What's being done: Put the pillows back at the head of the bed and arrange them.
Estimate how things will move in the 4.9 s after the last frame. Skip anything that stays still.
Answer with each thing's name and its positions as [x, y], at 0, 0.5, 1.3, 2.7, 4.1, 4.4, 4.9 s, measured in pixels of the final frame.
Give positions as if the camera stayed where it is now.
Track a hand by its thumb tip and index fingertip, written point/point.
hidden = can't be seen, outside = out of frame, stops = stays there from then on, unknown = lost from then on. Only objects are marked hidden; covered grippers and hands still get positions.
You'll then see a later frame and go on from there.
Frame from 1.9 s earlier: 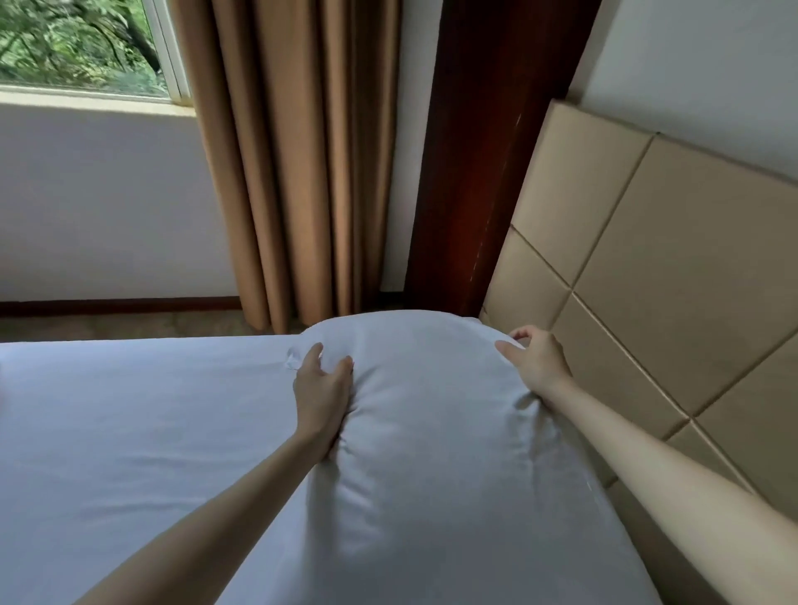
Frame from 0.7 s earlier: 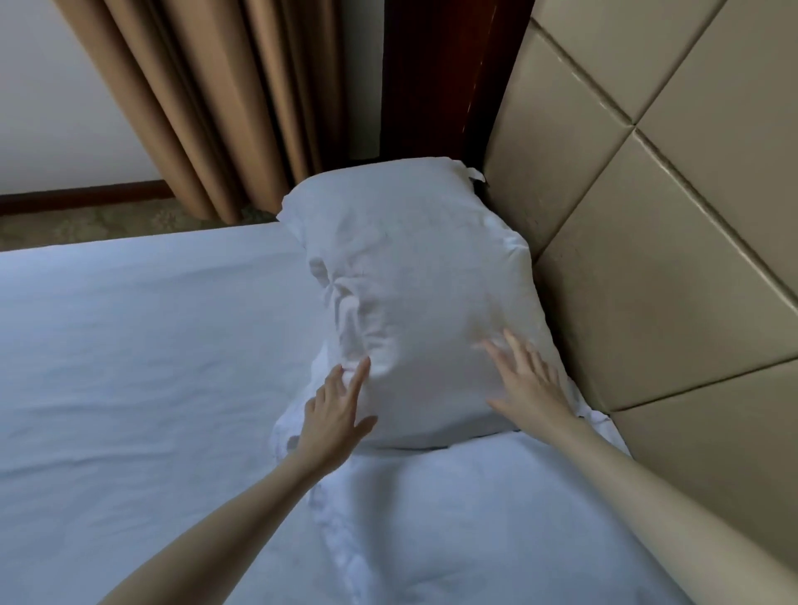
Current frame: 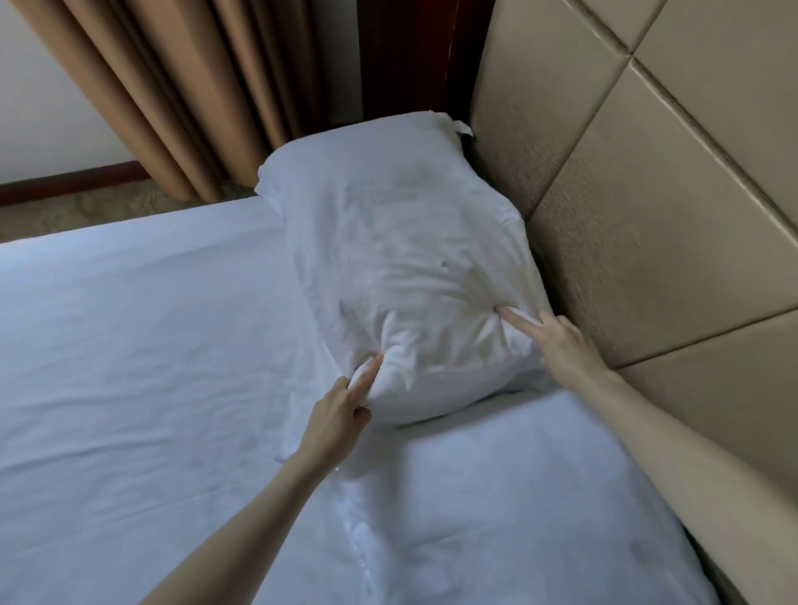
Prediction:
white pillow: [405, 262] [407, 275] [419, 294] [409, 268] [420, 242] stops
left hand: [355, 407]/[379, 352] [338, 374]/[344, 339] [329, 206]/[302, 209] [379, 380]/[342, 353] outside outside unknown
right hand: [554, 337]/[504, 300] [516, 328]/[502, 288] [434, 181]/[471, 168] [536, 327]/[552, 311] outside/[569, 583] unknown

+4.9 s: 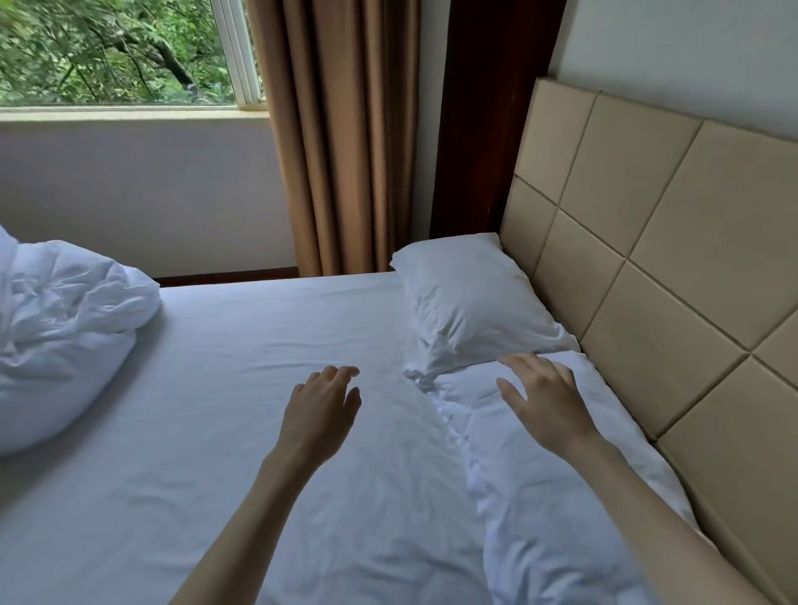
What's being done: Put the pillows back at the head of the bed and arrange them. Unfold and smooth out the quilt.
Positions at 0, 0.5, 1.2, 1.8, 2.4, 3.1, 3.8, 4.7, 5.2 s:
white quilt: [65, 331] [65, 331] [65, 331] [65, 331] [65, 331] [65, 331] [39, 379] outside outside
left hand: [354, 382]/[356, 362] [304, 476]/[310, 448] outside outside outside outside outside outside outside
right hand: [501, 381]/[500, 363] [473, 438]/[466, 415] [134, 501]/[150, 469] [31, 409]/[49, 389] outside outside outside outside outside

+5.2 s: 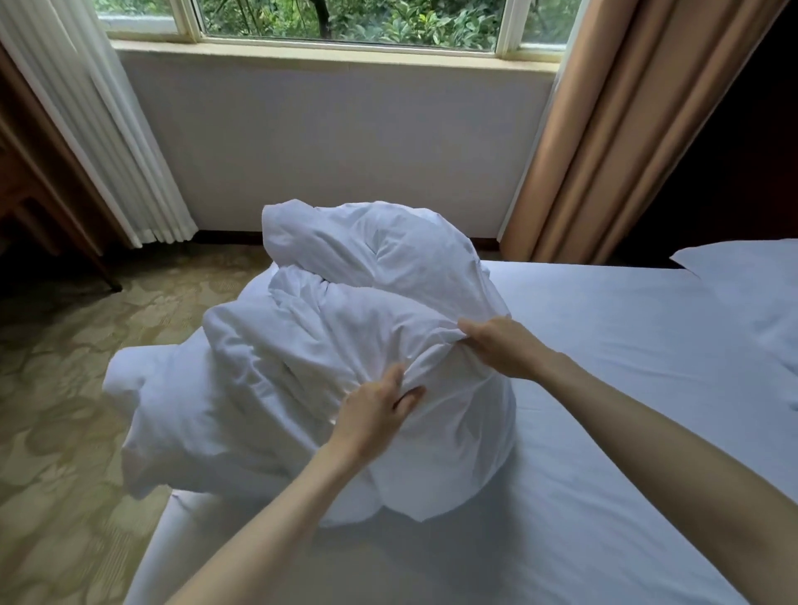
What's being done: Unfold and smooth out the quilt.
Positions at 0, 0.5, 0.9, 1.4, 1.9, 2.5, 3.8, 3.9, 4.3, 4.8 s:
white quilt: [337, 362] [412, 424] [444, 471] [475, 521] [414, 460] [409, 412] [700, 402] [670, 402] [604, 413] [552, 447]
left hand: [419, 385]/[400, 377] [471, 456]/[481, 426] outside [531, 530]/[528, 487] [411, 358]/[387, 321] [406, 347]/[413, 323] outside [793, 376]/[797, 355] [640, 442]/[635, 422] [560, 549]/[538, 533]
right hand: [469, 334]/[472, 336] [675, 522]/[631, 516] outside/[672, 601] [639, 542]/[625, 527] [483, 392]/[494, 353] [493, 362]/[502, 368] outside outside [793, 485]/[776, 464] [690, 586]/[683, 554]

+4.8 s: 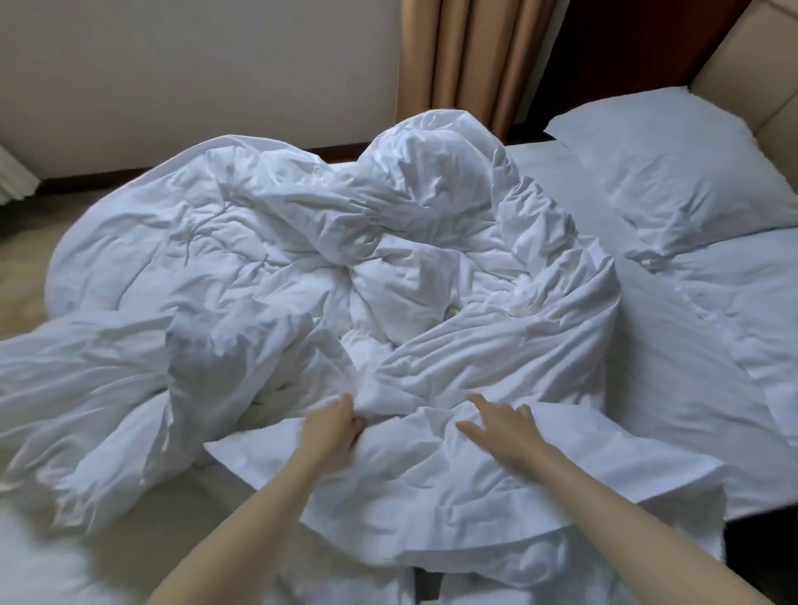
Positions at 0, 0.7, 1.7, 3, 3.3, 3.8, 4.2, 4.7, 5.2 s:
white quilt: [349, 331] [331, 377] [551, 359] [399, 330] [399, 330] [399, 330] [399, 330] [337, 360] [309, 350]
left hand: [361, 416]/[348, 408] [445, 544]/[439, 511] [735, 333]/[720, 350] [774, 160]/[782, 142] [594, 247]/[593, 239] [321, 416]/[326, 401] [223, 458]/[231, 446] [214, 371]/[166, 325] [233, 440]/[239, 418]
right hand: [460, 419]/[469, 396] [501, 458]/[499, 440] outside outside [741, 244]/[722, 220] [480, 406]/[466, 377] [396, 452]/[384, 421] [352, 427]/[341, 400] [287, 420]/[287, 356]

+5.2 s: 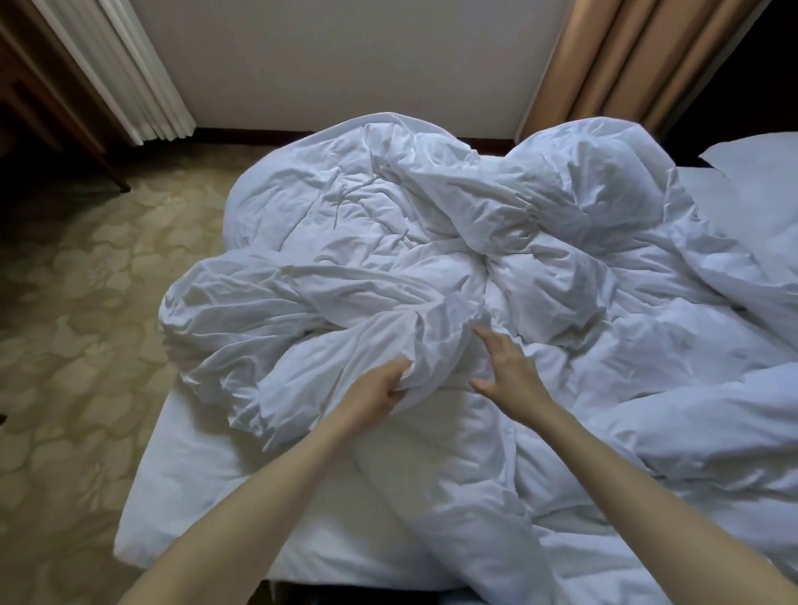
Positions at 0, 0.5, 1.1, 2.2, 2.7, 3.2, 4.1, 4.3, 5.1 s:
white quilt: [486, 324] [387, 345] [334, 395] [469, 354] [469, 354] [469, 354] [469, 354] [341, 209] [275, 165]
left hand: [405, 387]/[408, 370] [232, 464]/[237, 467] [120, 508]/[123, 528] outside outside [19, 237]/[32, 243] [198, 154]/[212, 157] [208, 150]/[223, 154] [247, 141]/[264, 146]
right hand: [466, 382]/[474, 325] [340, 454]/[348, 435] [189, 565]/[223, 531] outside [32, 391]/[40, 376] [94, 279]/[104, 269] [217, 218]/[256, 207] [223, 231]/[249, 226] [232, 156]/[243, 162]

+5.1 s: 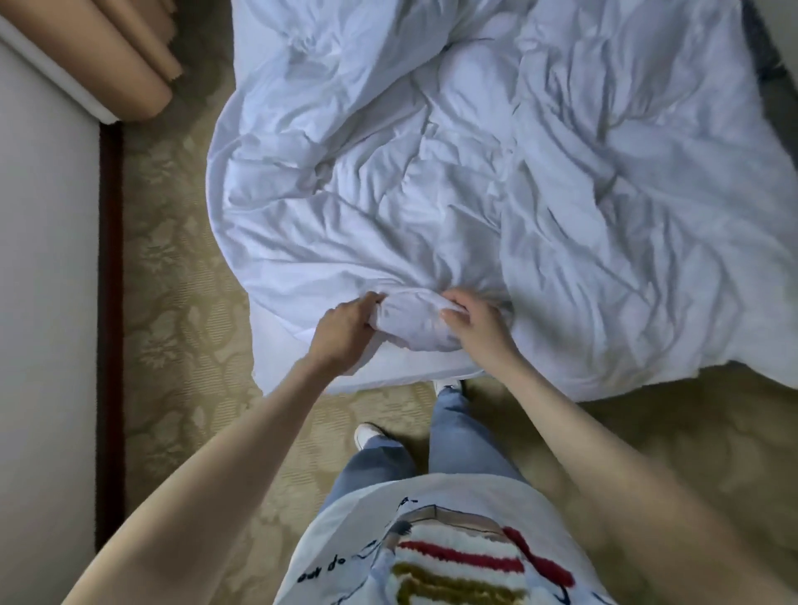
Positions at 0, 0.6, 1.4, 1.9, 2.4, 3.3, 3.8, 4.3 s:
white quilt: [499, 187] [510, 150] [463, 162] [385, 181] [313, 214] [275, 308] [258, 396] [244, 421]
left hand: [382, 318]/[377, 297] [383, 203]/[375, 205] [379, 243]/[389, 235] [211, 272]/[199, 281] [105, 321]/[82, 327] [57, 458]/outside [38, 565]/outside [55, 585]/[50, 562]
right hand: [441, 311]/[438, 300] [544, 294]/[532, 246] [447, 207]/[456, 229] [344, 257]/[351, 254] [283, 307]/[282, 277] [270, 438]/[277, 441] [294, 532]/[278, 528] [261, 585]/[264, 546]

